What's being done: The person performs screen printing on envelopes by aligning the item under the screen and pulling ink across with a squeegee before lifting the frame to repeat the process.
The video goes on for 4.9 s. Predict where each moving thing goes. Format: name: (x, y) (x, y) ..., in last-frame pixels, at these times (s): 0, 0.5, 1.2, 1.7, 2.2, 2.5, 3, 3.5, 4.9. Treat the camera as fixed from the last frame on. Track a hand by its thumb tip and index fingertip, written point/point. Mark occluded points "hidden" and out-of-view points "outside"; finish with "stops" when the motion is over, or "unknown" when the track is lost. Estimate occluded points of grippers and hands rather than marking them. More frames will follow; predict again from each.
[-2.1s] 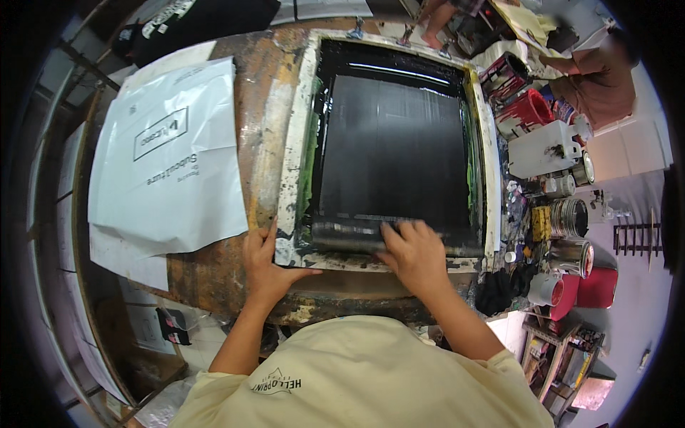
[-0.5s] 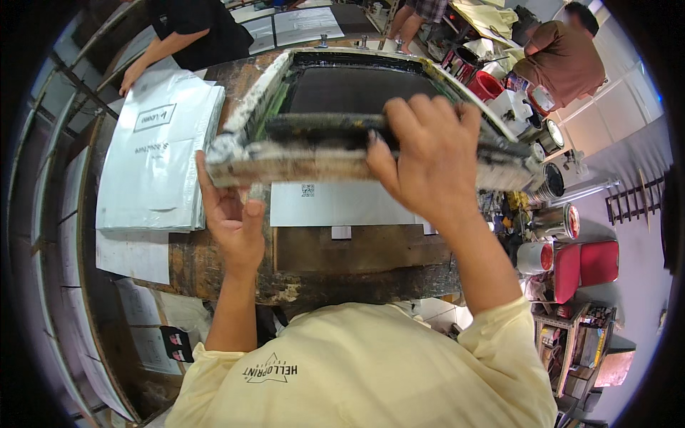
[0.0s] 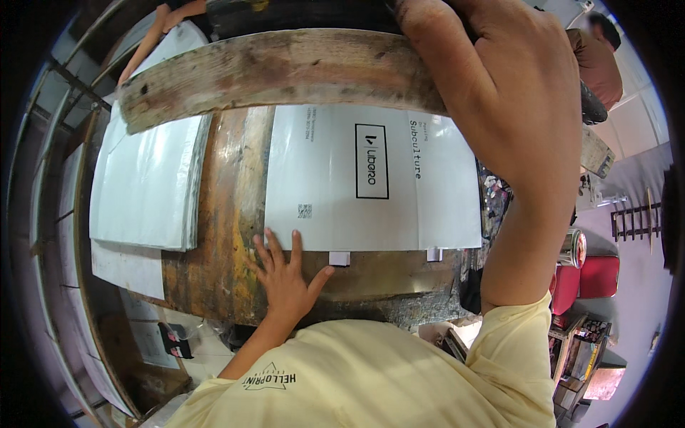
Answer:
wooden screen printing frame: (359, 48) (349, 32) (363, 44) (351, 32) (370, 35) (369, 45) (366, 36) (352, 42) (373, 155)
black squeegee: (402, 94) outside (423, 19) outside (439, 12) (437, 19) (437, 6) outside (387, 236)
white plastic envelope: (372, 177) (371, 168) (361, 196) (364, 179) (376, 190) (376, 180) (375, 186) (328, 176) (193, 175)
left hand: (331, 270)/(286, 233) (331, 265)/(294, 229) (311, 232)/(299, 211) (278, 227)/(253, 212) (285, 173)/(275, 154) (271, 223)/(258, 203) (314, 162)/(293, 130) (188, 169)/(182, 144) (294, 265)/(262, 230)
right hand: outside/(453, 31) outside/(458, 19) (403, 22)/(439, 15) outside/(441, 29) outside/(450, 27) (400, 3)/(456, 36) (418, 9)/(459, 34) (424, 0)/outside (370, 248)/(376, 226)

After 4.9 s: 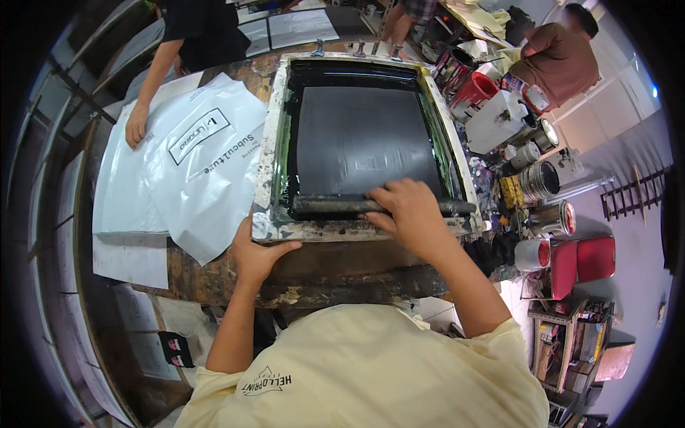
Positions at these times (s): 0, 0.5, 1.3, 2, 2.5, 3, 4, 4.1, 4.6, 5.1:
wooden screen printing frame: (366, 141) (354, 147) (354, 147) (362, 114) (340, 39) (339, 34) (334, 66) (338, 65) (346, 85) (359, 146)
black squeegee: (383, 205) (367, 214) (365, 103) (390, 134) (406, 17) (401, 11) (396, 24) (398, 24) (384, 67) (373, 223)
white plastic envelope: (425, 121) (425, 121) (425, 121) (425, 121) (425, 121) (360, 144) (217, 178) (201, 177) (161, 162) (161, 162)
left hand: (298, 243)/(266, 214) (297, 262)/(266, 229) (303, 263)/(258, 217) (263, 190)/(223, 158) (334, 248)/(290, 215) (331, 224)/(296, 197) (124, 173)/(122, 152) (115, 175)/(113, 155) (241, 172)/(198, 99) (299, 255)/(266, 213)
right hand: (369, 217)/(373, 197) (359, 231)/(353, 201) (348, 106)/(356, 96) (377, 147)/(396, 125) (391, 8)/(411, 27) (388, 1)/(407, 26) (414, 29)/(425, 10) (415, 31)/(427, 13) (390, 72)/(410, 19) (360, 241)/(364, 221)

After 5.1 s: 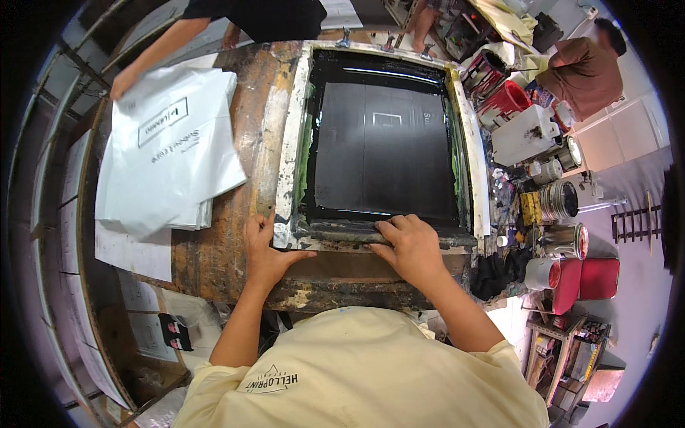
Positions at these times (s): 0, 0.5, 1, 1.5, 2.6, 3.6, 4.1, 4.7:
wooden screen printing frame: (383, 148) (379, 146) (379, 146) (402, 142) (393, 36) (390, 22) (377, 53) (378, 68)
black squeegee: (391, 231) (387, 102) (389, 106) (414, 211) (464, 10) (449, 2) (447, 15) (441, 25)
white plastic envelope: hidden hidden hidden hidden (400, 156) (390, 158) (326, 146) (220, 171)
left hand: (310, 256)/(278, 210) (308, 273)/(270, 225) (312, 266)/(266, 213) (299, 227)/(263, 192) (325, 223)/(303, 197) (318, 130)/(318, 141) (178, 162)/(180, 171) (117, 136)/(107, 136)
right hand: (376, 248)/(381, 227) (370, 110)/(377, 100) (370, 114)/(382, 106) (385, 218)/(404, 199) outside/(470, 20) outside (455, 22)/(467, 15) (454, 35)/(465, 17)

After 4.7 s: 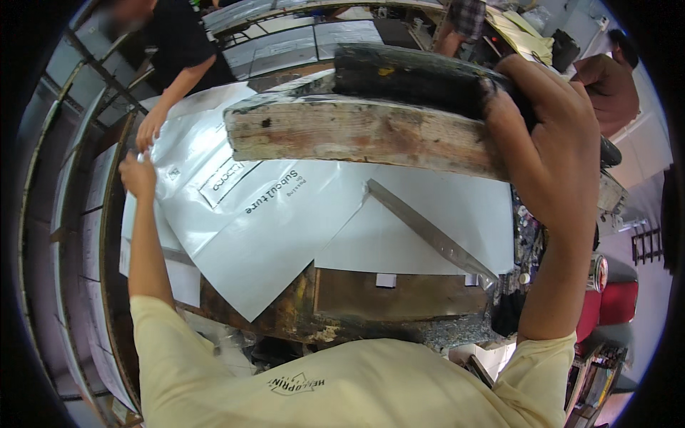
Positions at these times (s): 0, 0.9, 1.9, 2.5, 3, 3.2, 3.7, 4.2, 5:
wooden screen printing frame: (412, 116) (459, 114) (421, 172) (409, 189) (409, 189) (409, 189) (424, 180) (425, 111) (413, 109)
black squeegee: (482, 88) (526, 109) (443, 234) (416, 206) (418, 113) (420, 152) (442, 260) (487, 107) (488, 108)
white plastic envelope: (252, 203) (152, 145) (152, 145) (152, 145) (152, 145) hidden hidden hidden hidden
white plastic envelope: (417, 219) (435, 216) (404, 281) (404, 281) (404, 281) (404, 281) (404, 281) (404, 281) (422, 214)
left hand: (146, 159)/(136, 157) (423, 211)/(386, 174) (335, 263)/(308, 228) (340, 306)/(305, 252) (343, 310)/(299, 252) (342, 303)/(298, 249) (328, 265)/(291, 228) (375, 294)/(336, 254) (380, 271)/(348, 241)
right hand: (495, 104)/(504, 76) (489, 84)/(509, 108) (428, 246)/(442, 222) (404, 220)/(404, 194) (399, 115)/(410, 109) (403, 159)/(414, 150) (424, 268)/(445, 250) (485, 112)/(502, 97) (487, 114)/(499, 90)

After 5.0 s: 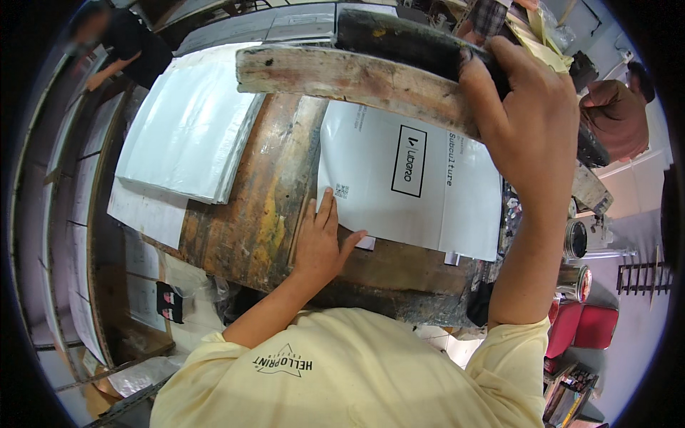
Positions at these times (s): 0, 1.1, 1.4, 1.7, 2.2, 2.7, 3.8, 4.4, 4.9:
wooden screen printing frame: (412, 73) (422, 56) (430, 70) (426, 79) (432, 80) (411, 147) (405, 155) (405, 155) (424, 120)
black squeegee: (476, 64) (483, 45) (485, 53) (480, 68) (482, 77) (426, 218) (423, 90) (408, 224) (462, 156)
white plastic envelope: (409, 173) (407, 163) (377, 162) (278, 150) (224, 136) (206, 140) stops
left hand: (361, 233)/(333, 199) (367, 134)/(365, 112) (248, 137)/(242, 114) (167, 130)/(168, 110) (137, 135)/(123, 126) (328, 230)/(302, 182) (319, 264)/(284, 204) (319, 247)/(287, 197) (310, 194)/(262, 137)
right hand: (472, 64)/(490, 54) (477, 44)/(500, 51) (477, 54)/(505, 63) (479, 68)/(498, 62) (477, 80)/(497, 70) (405, 224)/(417, 196) (406, 91)/(416, 87) (388, 224)/(401, 214) (439, 158)/(462, 146)

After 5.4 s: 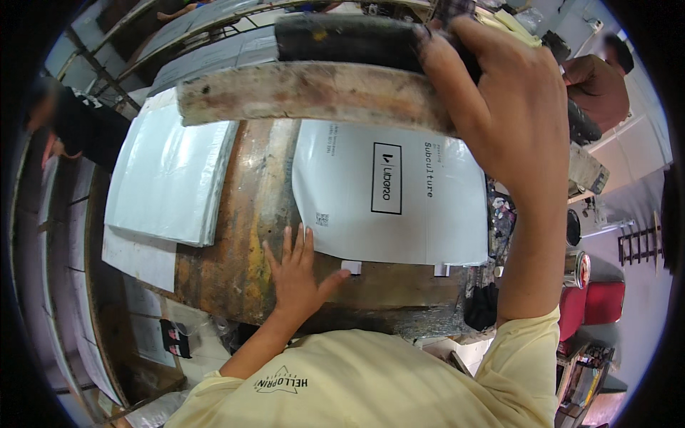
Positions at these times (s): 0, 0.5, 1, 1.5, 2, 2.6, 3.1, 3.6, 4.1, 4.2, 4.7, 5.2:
wooden screen printing frame: (380, 80) (392, 45) (402, 67) (416, 77) (419, 86) (393, 83) (389, 85) (395, 85) (391, 82) (388, 83) (386, 86) (404, 100)
black squeegee: (433, 51) (454, 15) (450, 37) (452, 45) (459, 57) (452, 72) (449, 74) (449, 71) (448, 73) (451, 72) (450, 78) (458, 87)
white plastic envelope: (387, 190) (369, 184) (215, 213) (172, 200) (122, 216) stops
bunch of blank white envelopes: (171, 177) (171, 177) (171, 177) (171, 177) (171, 177) (183, 125) (167, 147) (167, 141) (159, 162) (156, 163) (154, 160) (159, 160)
left hand: (343, 267)/(308, 229) (267, 217)/(253, 191) (136, 195)/(132, 175) (110, 200)/(112, 189) (157, 155)/(153, 146) (235, 148)/(216, 135) (219, 137)/(206, 136) (213, 137)/(206, 137) (211, 155)/(212, 150) (202, 152)/(206, 144) (199, 156)/(200, 139) (212, 154)/(203, 155)
right hand: (423, 40)/(446, 30) outside/(457, 35) (444, 31)/(470, 38) (480, 49)/(496, 34) (470, 57)/(487, 43) (422, 61)/(462, 64) (416, 66)/(458, 71) (431, 66)/(467, 73) (426, 67)/(463, 68) (423, 66)/(460, 66) (420, 67)/(455, 64) (414, 72)/(450, 74)

